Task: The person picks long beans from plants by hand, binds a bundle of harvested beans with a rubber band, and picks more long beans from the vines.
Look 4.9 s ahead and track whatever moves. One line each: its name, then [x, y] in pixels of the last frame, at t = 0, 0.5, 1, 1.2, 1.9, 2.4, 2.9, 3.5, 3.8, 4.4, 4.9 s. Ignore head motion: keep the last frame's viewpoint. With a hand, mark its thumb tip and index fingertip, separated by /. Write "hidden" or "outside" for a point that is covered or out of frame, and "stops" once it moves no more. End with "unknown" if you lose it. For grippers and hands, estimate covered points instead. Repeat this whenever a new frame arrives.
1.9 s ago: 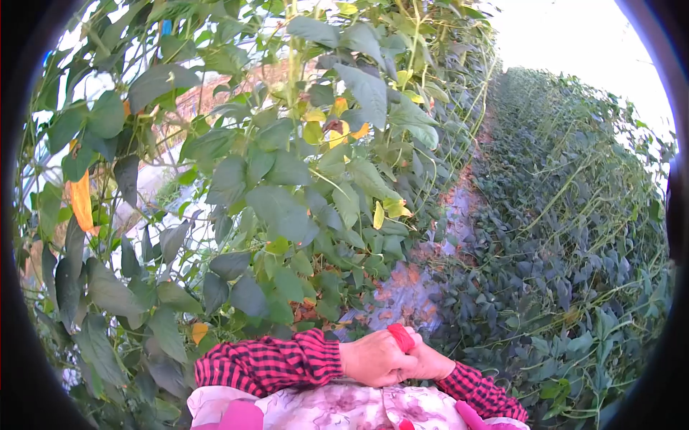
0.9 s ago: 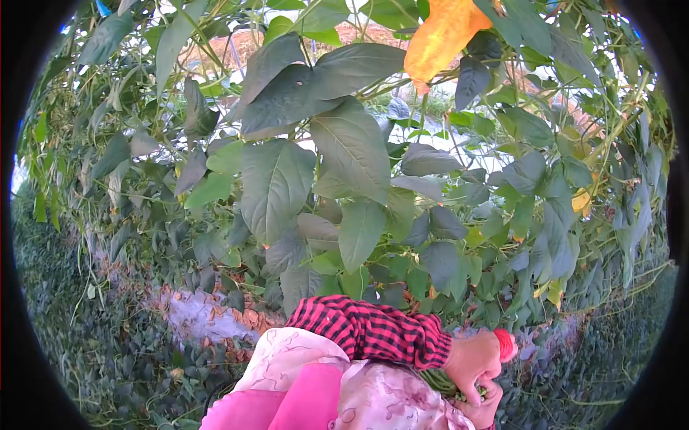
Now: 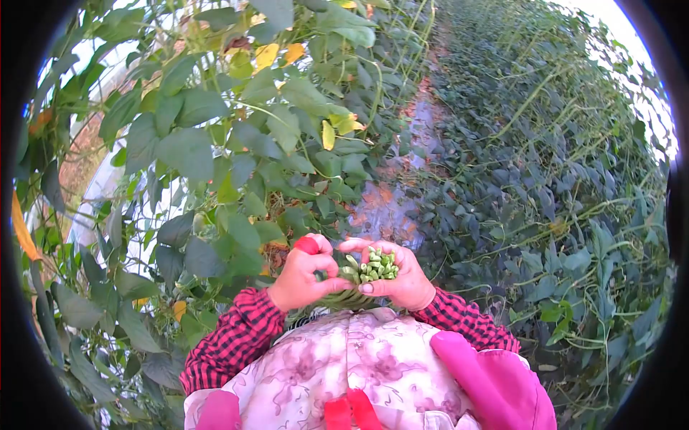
thick bundle of long beans: [361, 282] [413, 260] [486, 297] [521, 305] hidden hidden hidden hidden hidden hidden hidden
red rubber band: hidden [423, 254] [504, 286] [538, 285] hidden hidden hidden hidden hidden hidden hidden
loose bunch of long beans: hidden hidden hidden hidden hidden hidden hidden [298, 292] [298, 292] [299, 293] [345, 290]
curved long bean: hidden hidden hidden hidden hidden [407, 292] [407, 292] [407, 292] [407, 292] [388, 289] [373, 296]
left hand: [347, 288]/[330, 279] [383, 304]/[390, 245] [435, 334]/[475, 305] [472, 359]/[496, 335] unknown
right hand: [363, 290]/[365, 263] [440, 231]/[442, 215] [544, 260]/[533, 242] [586, 282]/[563, 253] [470, 300]/[456, 300] [410, 325]/[408, 324] [375, 366]/[377, 366] [425, 312]/[425, 312] [407, 303]/[411, 301] [403, 283]/[401, 282] [397, 296]/[395, 294]

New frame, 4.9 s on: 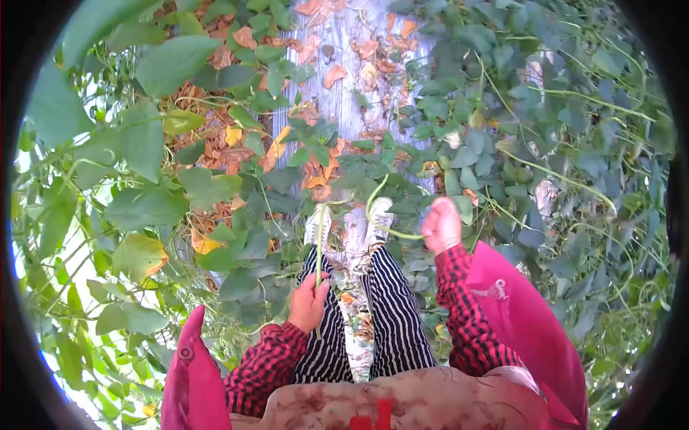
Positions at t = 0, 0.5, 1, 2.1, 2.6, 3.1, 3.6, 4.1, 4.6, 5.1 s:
loose bunch of long beans: [320, 263] [375, 343] [416, 423] hidden hidden hidden hidden hidden hidden hidden
curved long bean: [385, 229] [426, 345] hidden hidden hidden hidden hidden hidden hidden hidden
left hand: [324, 282]/[324, 276] [363, 318]/[372, 321] [402, 406]/[399, 400] outside unknown
right hand: [433, 207]/[430, 204] [374, 376]/[371, 361] [443, 376]/[433, 362] [610, 359]/[619, 342] unknown

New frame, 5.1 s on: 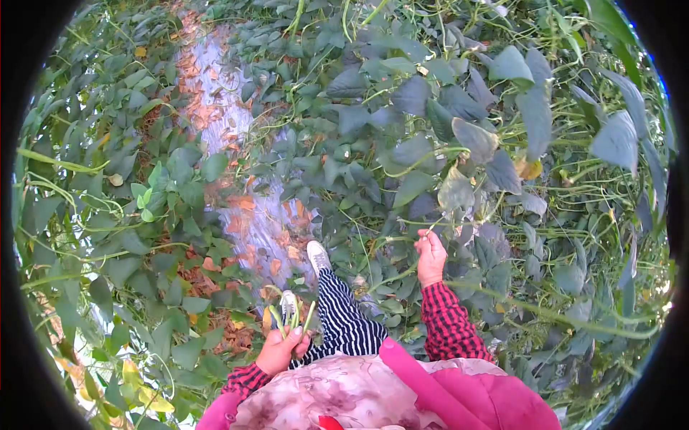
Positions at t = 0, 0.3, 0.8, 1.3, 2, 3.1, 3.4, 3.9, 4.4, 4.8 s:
loose bunch of long beans: [291, 326] [293, 317] [291, 307] [293, 292] [235, 309] [307, 405] [296, 371] [263, 331] [254, 371] [229, 358]
curled long bean: [396, 277] [360, 270] [366, 224] [355, 229] [357, 285] outside hidden hidden hidden hidden
left hand: [298, 329]/[305, 342] [299, 321]/[307, 334] [298, 311]/[305, 326] [301, 296]/[308, 312] [241, 319]/[250, 334] [300, 407]/[320, 399] [293, 362]/[306, 383] [253, 312]/[281, 339] [235, 396]/[278, 369] [263, 380]/[266, 368]
right hand: [424, 238]/[419, 232] [374, 231]/[371, 223] [378, 195]/[379, 188] [383, 235]/[381, 229] [405, 253]/[398, 251] outside unknown

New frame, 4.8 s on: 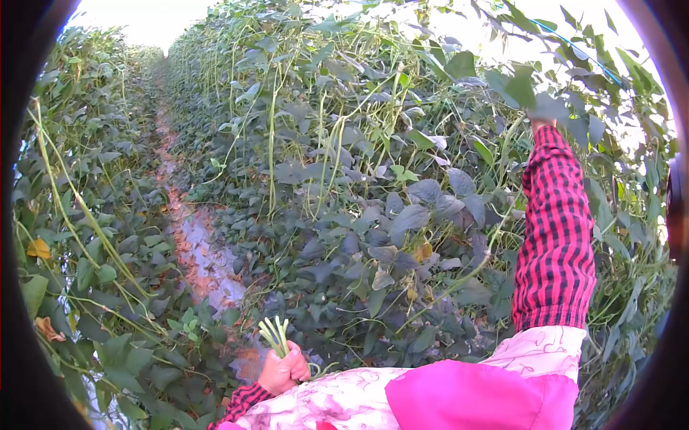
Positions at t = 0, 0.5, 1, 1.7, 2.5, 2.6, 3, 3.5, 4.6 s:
loose bunch of long beans: [280, 344] [210, 333] [218, 321] [246, 253] [236, 266] [237, 266] [211, 264] [196, 292] [210, 284]
long green bean: [488, 253] [408, 221] hidden hidden hidden hidden hidden hidden hidden
long green bean: hidden hidden hidden [430, 100] [441, 101] [431, 105] [347, 104] hidden hidden
few long green beans: hidden hidden hidden [309, 123] [309, 123] [309, 123] [309, 123] [311, 184] [302, 173]
left hand: [296, 349]/[296, 352] [222, 333]/[237, 321] [235, 328]/[239, 332] [256, 253]/[261, 259] [244, 265]/[247, 271] [247, 264]/[251, 272] [225, 262]/[229, 273] [202, 285]/[209, 295] [216, 278]/[224, 287]
right hand: [528, 92]/[530, 90] [256, 307]/[244, 299] [386, 17]/[378, 16] [439, 28]/[439, 26] [428, 19]/[427, 19] [408, 26]/[407, 27] [291, 163]/[287, 161] [316, 140]/[313, 141] [305, 115]/[302, 114]

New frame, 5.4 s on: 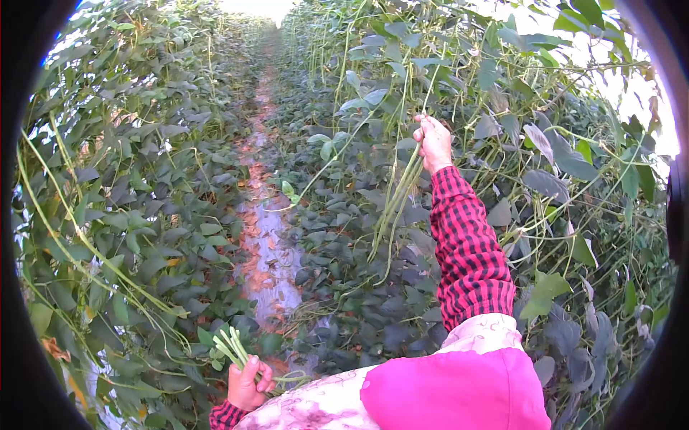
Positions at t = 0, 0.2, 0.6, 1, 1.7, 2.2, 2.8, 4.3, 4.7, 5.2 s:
loose bunch of long beans: [241, 359] [242, 359] [239, 364] [237, 370] [263, 375] [262, 388] [275, 376] [281, 394] [284, 388] [285, 384]
few long green beans: [396, 204] [407, 215] [389, 236] [361, 234] [281, 384] hidden hidden hidden hidden hidden
wavy long bean: hidden hidden hidden hidden hidden hidden hidden [328, 319] [310, 298] [325, 314]
right hand: [423, 120]/[416, 120] [429, 125]/[423, 126] [401, 157]/[402, 154] [369, 170]/[366, 173] [270, 361]/[271, 361] [278, 379]/[265, 368] [299, 410]/[294, 411] [342, 294]/[342, 294] [327, 298]/[327, 294] [335, 291]/[337, 290]

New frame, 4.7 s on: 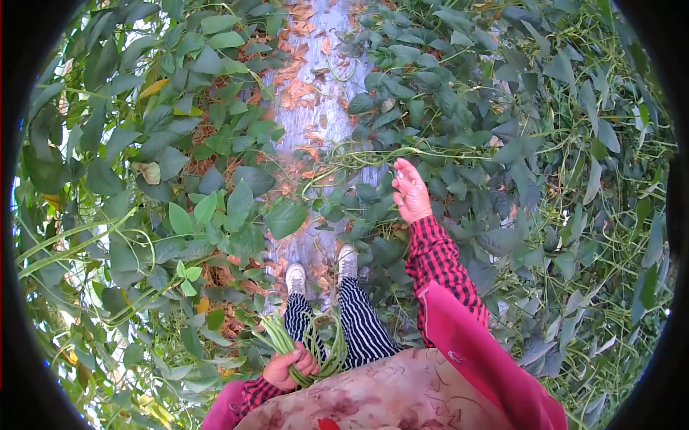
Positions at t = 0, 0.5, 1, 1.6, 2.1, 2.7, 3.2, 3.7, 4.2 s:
loose bunch of long beans: [289, 353] [291, 344] [293, 320] [291, 284] [286, 275] [260, 308] [263, 307] [255, 303] [241, 304]
wavy long bean: [371, 163] [385, 186] [374, 197] [355, 237] [295, 259] hidden hidden hidden hidden
left hand: [295, 352]/[298, 358] [298, 347]/[303, 352] [309, 325]/[312, 324] [310, 295]/[307, 295] [302, 296]/[303, 289] [259, 309]/[264, 308] [266, 305]/[270, 305] [261, 321]/[265, 319] [254, 328]/[259, 325]
right hand: [402, 174]/[403, 166] [413, 156]/[414, 152] [415, 216]/[410, 210] [384, 261]/[380, 252] [309, 247]/[302, 246] [302, 201]/[304, 201] [325, 247]/[324, 244] [363, 258]/[361, 257] [368, 215]/[377, 188]

